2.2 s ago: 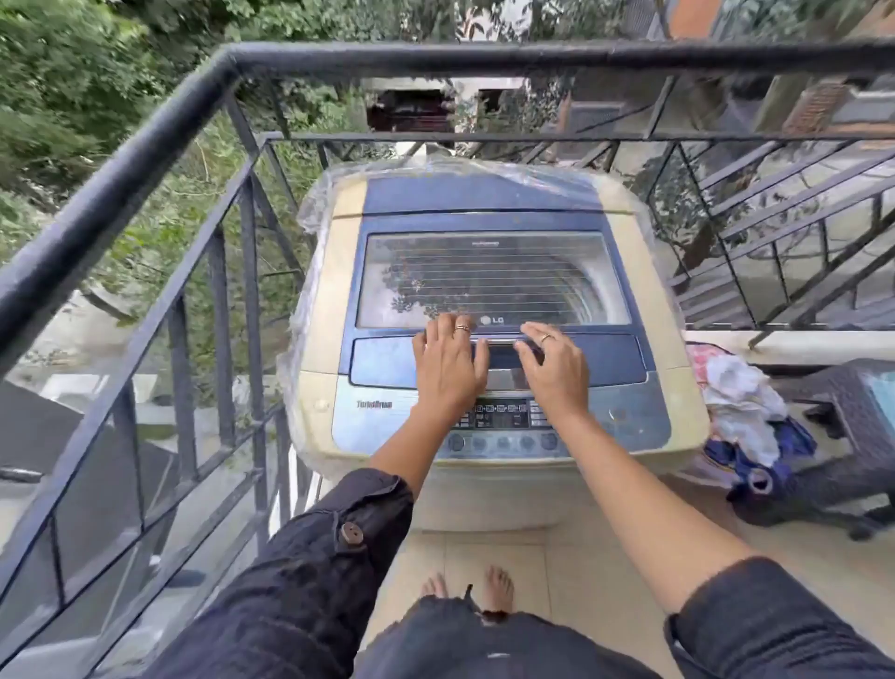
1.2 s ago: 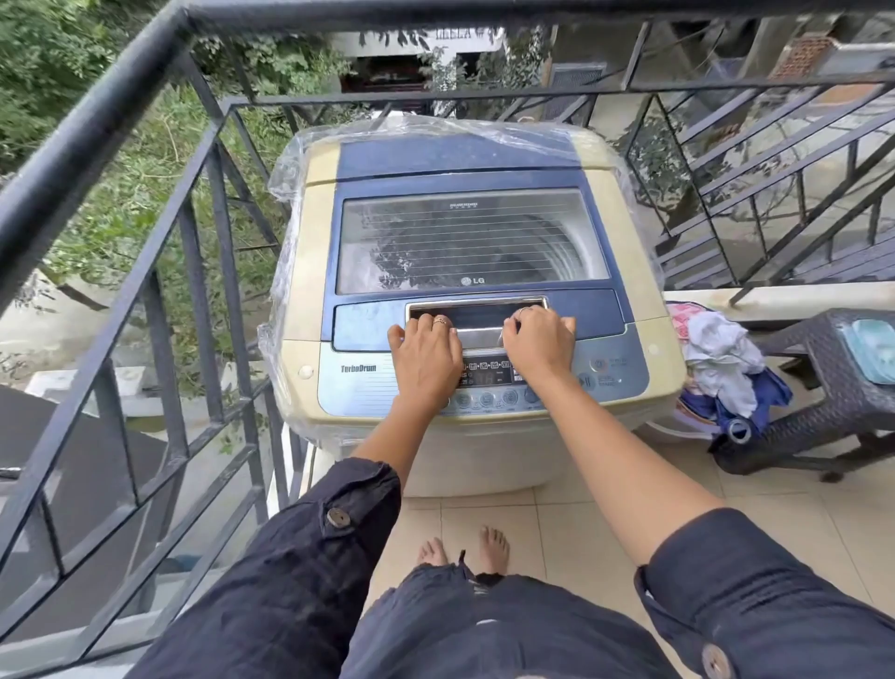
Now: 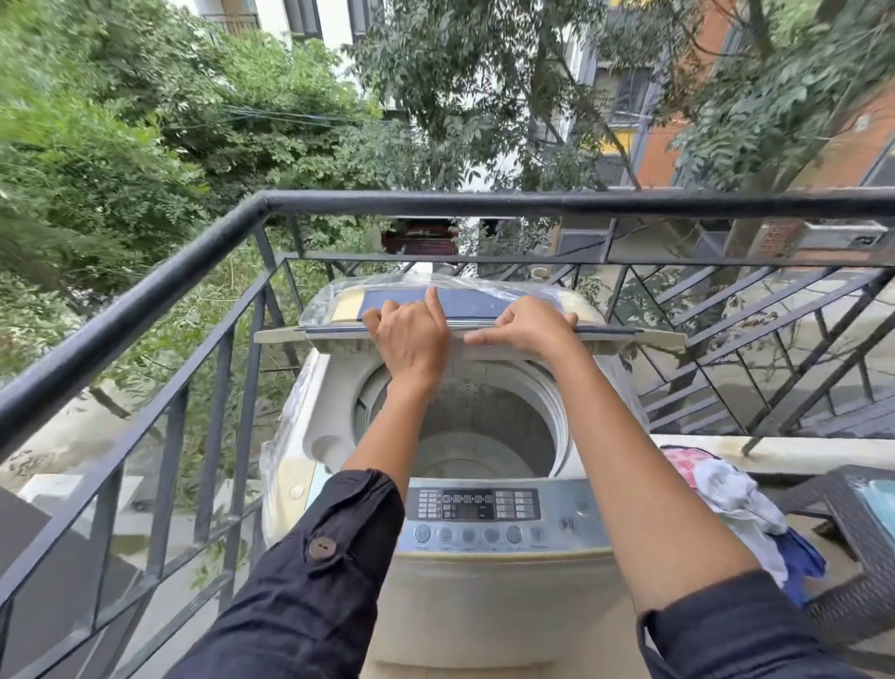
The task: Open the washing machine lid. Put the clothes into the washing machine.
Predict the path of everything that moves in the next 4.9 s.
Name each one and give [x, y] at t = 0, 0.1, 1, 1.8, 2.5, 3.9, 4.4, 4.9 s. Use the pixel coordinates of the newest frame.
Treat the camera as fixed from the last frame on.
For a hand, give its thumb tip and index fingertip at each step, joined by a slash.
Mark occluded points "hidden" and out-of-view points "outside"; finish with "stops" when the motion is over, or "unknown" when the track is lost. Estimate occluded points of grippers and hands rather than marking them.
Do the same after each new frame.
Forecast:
washing machine lid with glass window: [473, 332] [470, 328] [469, 261] [467, 253] [469, 252] [444, 253] stops
left hand: [426, 289]/[427, 335] [425, 274]/[428, 324] [427, 178]/[422, 181] [420, 159]/[404, 166] [421, 189]/[421, 182] [485, 275]/[492, 270] [591, 323]/[599, 323] [737, 386]/[731, 403]
right hand: [457, 334]/[518, 335] [461, 320]/[519, 320] [471, 176]/[505, 171] [503, 181]/[502, 168] [507, 193]/[509, 172] [557, 288]/[557, 282] [644, 348]/[640, 345] [781, 419]/[782, 427]

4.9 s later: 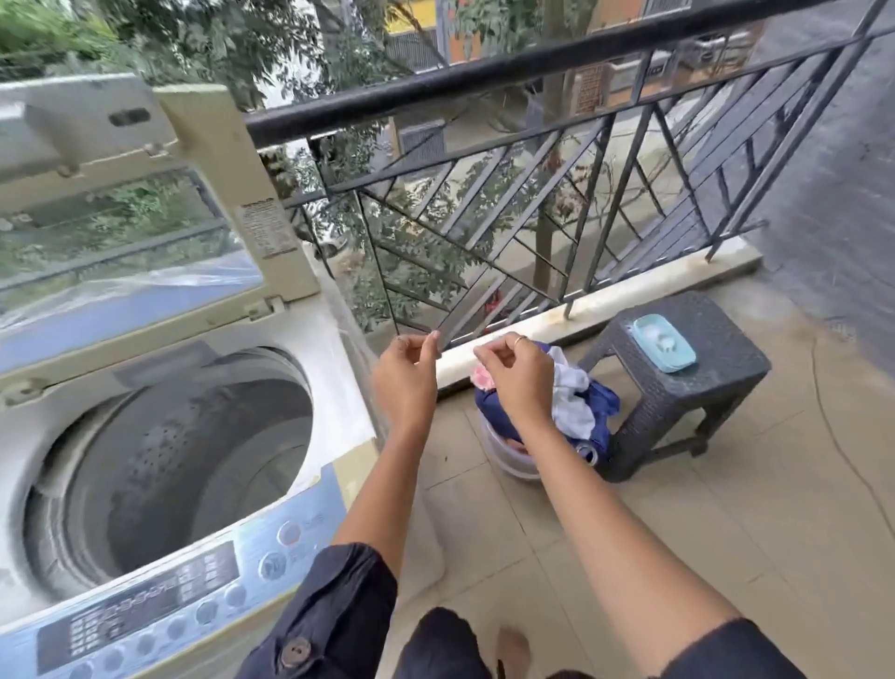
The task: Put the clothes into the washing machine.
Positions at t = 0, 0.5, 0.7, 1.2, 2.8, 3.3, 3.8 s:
crumpled white garment: [568, 395] [568, 395] [568, 395] [568, 395] hidden [354, 274] [195, 373]
left hand: [429, 329]/[433, 347] [523, 301]/[530, 323] [534, 299]/[544, 316] [529, 335]/[507, 336] unknown
right hand: [478, 348]/[483, 355] [587, 316]/[580, 331] [601, 319]/[596, 329] [569, 341]/[574, 348] unknown

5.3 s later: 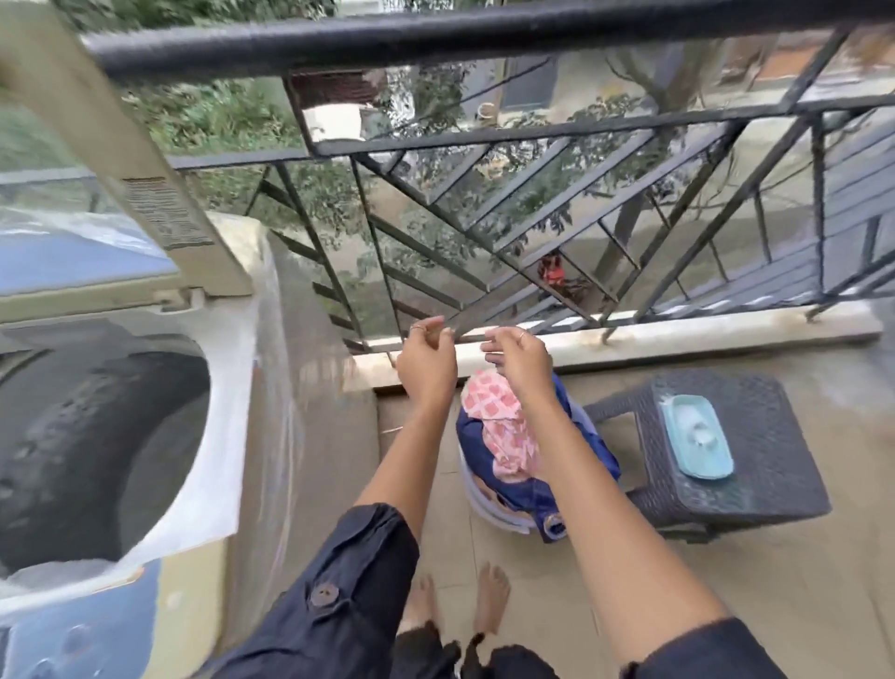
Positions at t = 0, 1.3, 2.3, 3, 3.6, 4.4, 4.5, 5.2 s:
pink patterned cloth: [501, 423] [523, 420] [479, 336] [56, 371] [90, 446] [139, 500] [139, 500] hidden
left hand: [441, 329]/[440, 321] [511, 380]/[519, 394] [446, 244]/[458, 286] outside outside [161, 328]/[176, 320] [233, 322]/[246, 316] [505, 361]/[484, 347]
right hand: [493, 333]/[480, 337] [544, 390]/[540, 395] [493, 276]/[490, 292] [3, 277]/outside [51, 389]/[47, 378] [247, 338]/[228, 333] [311, 337]/[295, 331] [570, 380]/[562, 375]

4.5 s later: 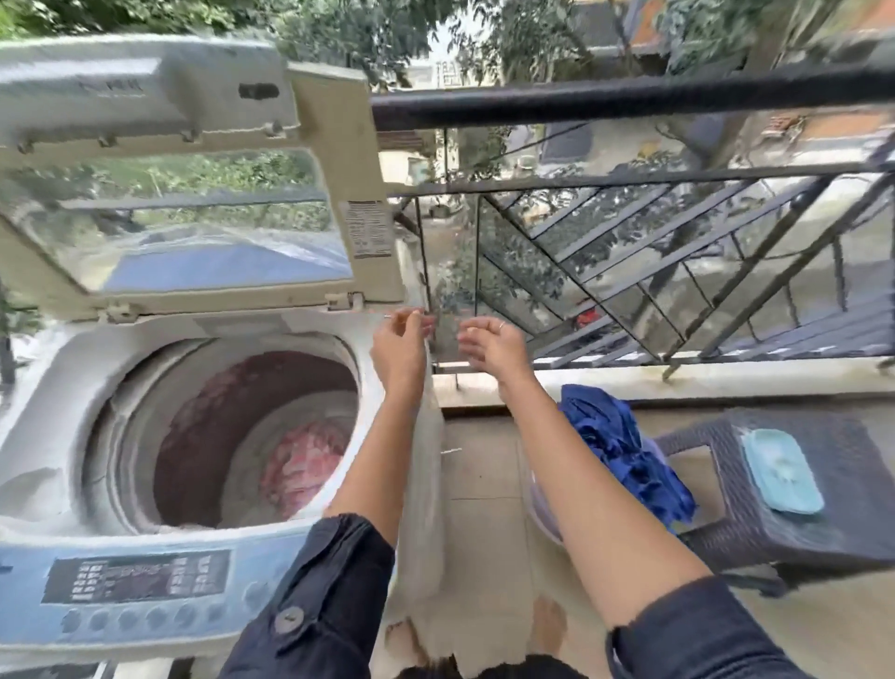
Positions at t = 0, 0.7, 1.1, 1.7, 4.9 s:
dark blue eyelet curtain: [622, 451] [622, 451] [622, 451] [599, 460] [316, 426]
left hand: [416, 317]/[425, 313] [610, 376]/[587, 363] [589, 420]/[547, 413] [574, 431]/[559, 429] [201, 389]/[197, 387]
right hand: [467, 336]/[461, 328] [670, 398]/[661, 394] [641, 442]/[661, 445] [596, 442]/[623, 444] [315, 348]/[308, 362]

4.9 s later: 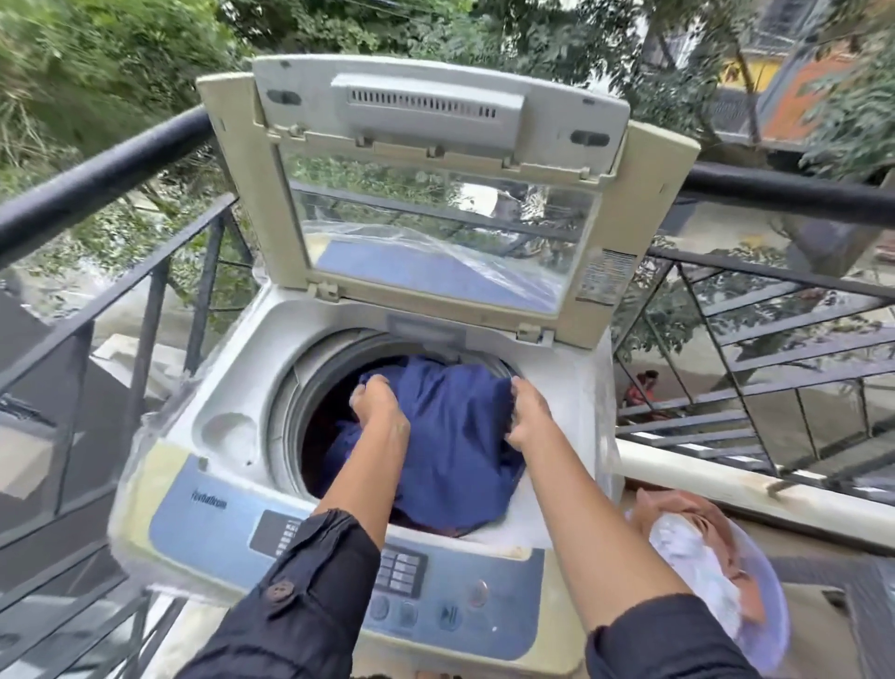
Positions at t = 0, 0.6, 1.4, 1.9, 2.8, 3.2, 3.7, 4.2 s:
dark blue eyelet curtain: [441, 441] [377, 460] stops
small white towel: [696, 567] [696, 567] [696, 567] [696, 567] [730, 559] [809, 528] [821, 471] [607, 380]
left hand: [390, 383]/[390, 380] [471, 365]/[479, 355] [742, 454]/[747, 453] [723, 526]/[704, 507] [735, 517]/[721, 516] [807, 474]/[786, 484] [793, 396]/[741, 405] [578, 303]/[556, 320]
right hand: [504, 373]/[486, 384] [559, 366]/[542, 368] [829, 492]/[804, 483] [745, 554]/[740, 563] [763, 541]/[747, 554] [839, 491]/[808, 507] [847, 404]/[819, 409] [620, 307]/[606, 321]

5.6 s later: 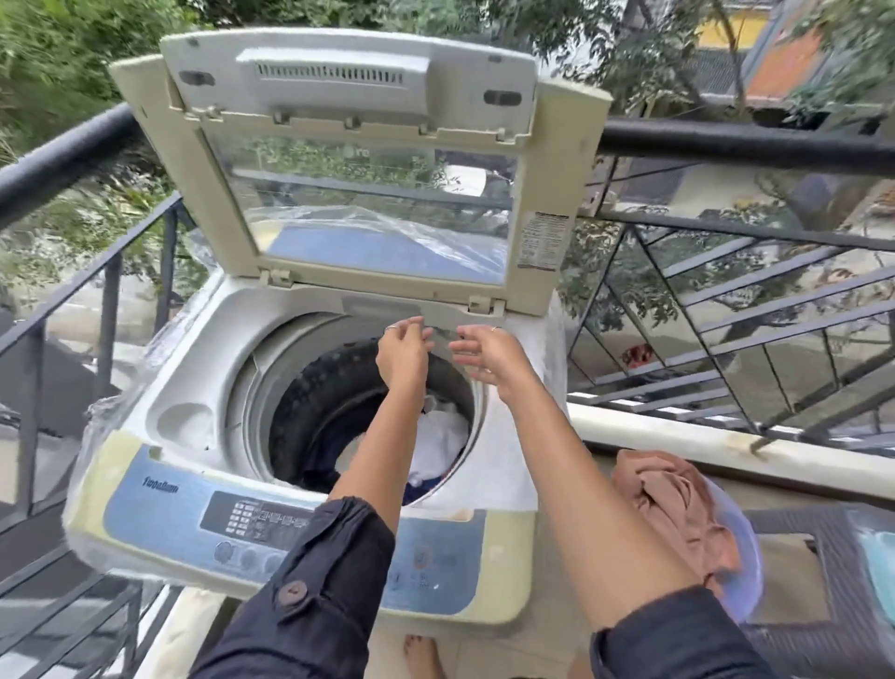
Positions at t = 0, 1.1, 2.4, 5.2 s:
peach-brown cloth: [678, 515] [678, 515] [679, 533] hidden
left hand: [410, 331]/[423, 322] [715, 433]/[712, 427] [656, 501]/[665, 503] unknown
right hand: [465, 329]/[454, 330] [789, 462]/[776, 457] [702, 534]/[705, 540] unknown

